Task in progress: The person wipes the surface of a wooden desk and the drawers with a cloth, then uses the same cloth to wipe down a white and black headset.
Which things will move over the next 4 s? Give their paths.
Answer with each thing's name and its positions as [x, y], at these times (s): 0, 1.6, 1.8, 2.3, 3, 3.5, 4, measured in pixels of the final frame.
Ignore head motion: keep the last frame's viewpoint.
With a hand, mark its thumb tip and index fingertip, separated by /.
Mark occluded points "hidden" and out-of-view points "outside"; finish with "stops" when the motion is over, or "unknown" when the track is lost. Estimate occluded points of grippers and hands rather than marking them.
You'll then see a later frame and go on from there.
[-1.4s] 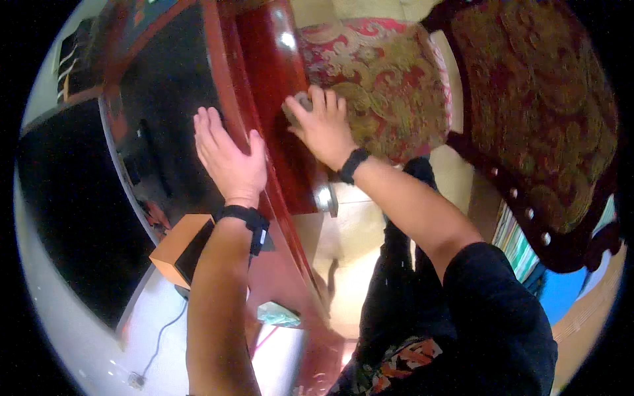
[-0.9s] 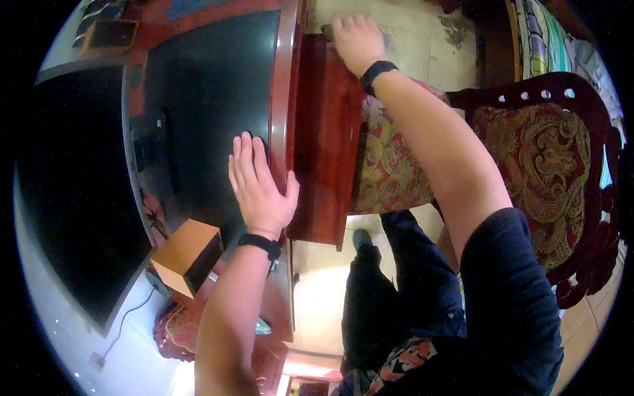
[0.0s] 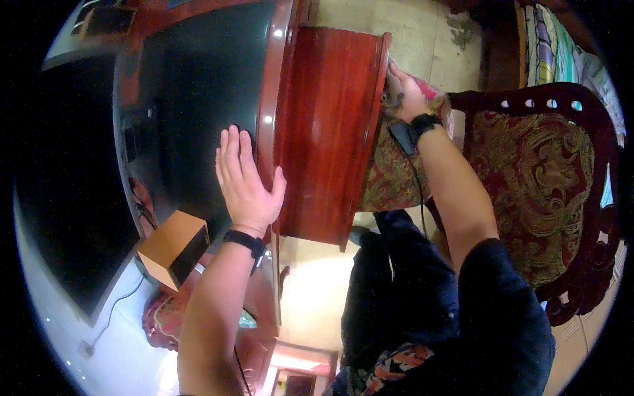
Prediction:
brown-grey cloth: [392, 92] [316, 234] [270, 227] [337, 244] [313, 207] [278, 209] [274, 214]
red wooden sliding drawer: [329, 134] [329, 134] [329, 134] [329, 134] [306, 186] [284, 179] hidden
left hand: [271, 164]/[246, 127] [263, 119]/[227, 87] [260, 104]/[224, 70] [266, 111]/[226, 77] [269, 129]/[236, 99] [266, 130]/[237, 98] [261, 135]/[240, 105]
right hand: [393, 59]/[373, 60] [320, 215]/[315, 203] [277, 214]/[269, 214] [353, 233]/[344, 228] [314, 206]/[320, 191] [281, 208]/[281, 193] [274, 220]/[281, 199]

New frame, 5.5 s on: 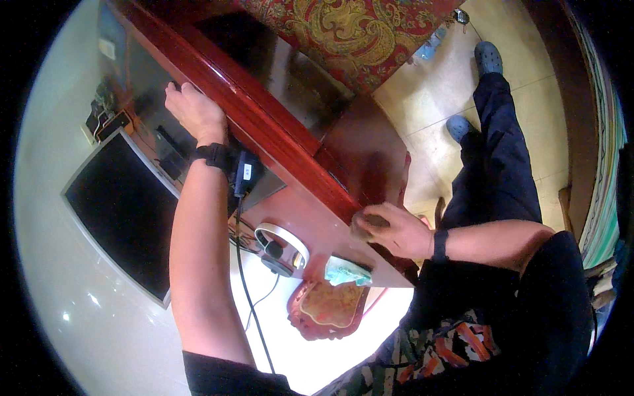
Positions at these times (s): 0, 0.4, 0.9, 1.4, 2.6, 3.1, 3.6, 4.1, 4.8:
brown-grey cloth: [366, 226] [325, 191] [203, 69] outside outside [147, 51] [185, 79] [245, 89] [391, 137]
right hand: [371, 235]/[357, 219] [331, 205]/[309, 183] [209, 70]/[195, 59] [179, 19]/[179, 14] outside [152, 41]/[139, 48] [201, 75]/[180, 81] [351, 185]/[318, 176] [402, 141]/[370, 121]

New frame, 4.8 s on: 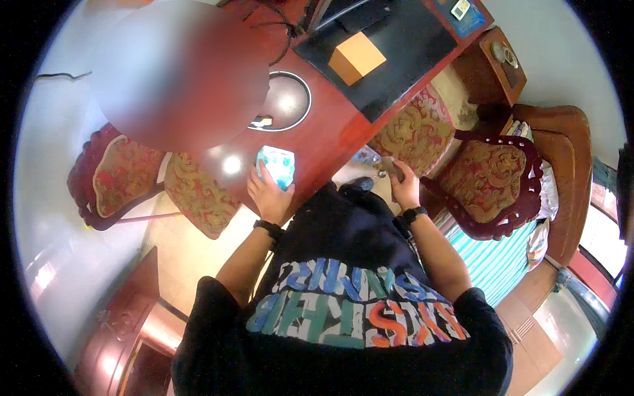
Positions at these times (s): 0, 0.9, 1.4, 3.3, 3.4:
brown-grey cloth: [390, 167] [425, 173] [402, 140] [381, 134] [388, 133]
white and black headset: [280, 101] [294, 107] [342, 89] [310, 65] [310, 65]
left hand: [291, 180]/[260, 156] [317, 129]/[315, 124] [313, 86]/[319, 81] [296, 121]/[280, 67] [290, 116]/[271, 70]
right hand: [392, 172]/[395, 158] [423, 173]/[429, 169] [400, 135]/[404, 105] [387, 111]/[372, 98] [393, 110]/[378, 97]

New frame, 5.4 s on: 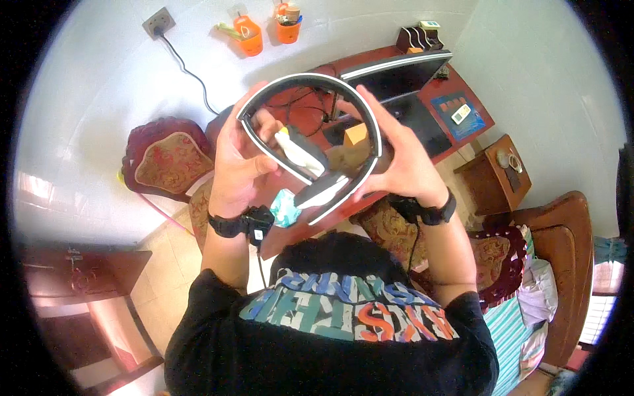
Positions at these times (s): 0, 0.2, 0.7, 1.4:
brown-grey cloth: [354, 158] [349, 162] [359, 156] [390, 190]
white and black headset: [309, 141] [299, 136] [308, 118] [342, 148]
left hand: [277, 164]/[262, 83] [283, 150]/[256, 82] [267, 118]/[258, 82] [345, 143]/[322, 120]
right hand: [356, 195]/[371, 76] [339, 188]/[360, 87] [333, 170]/[362, 94] [392, 170]/[395, 162]

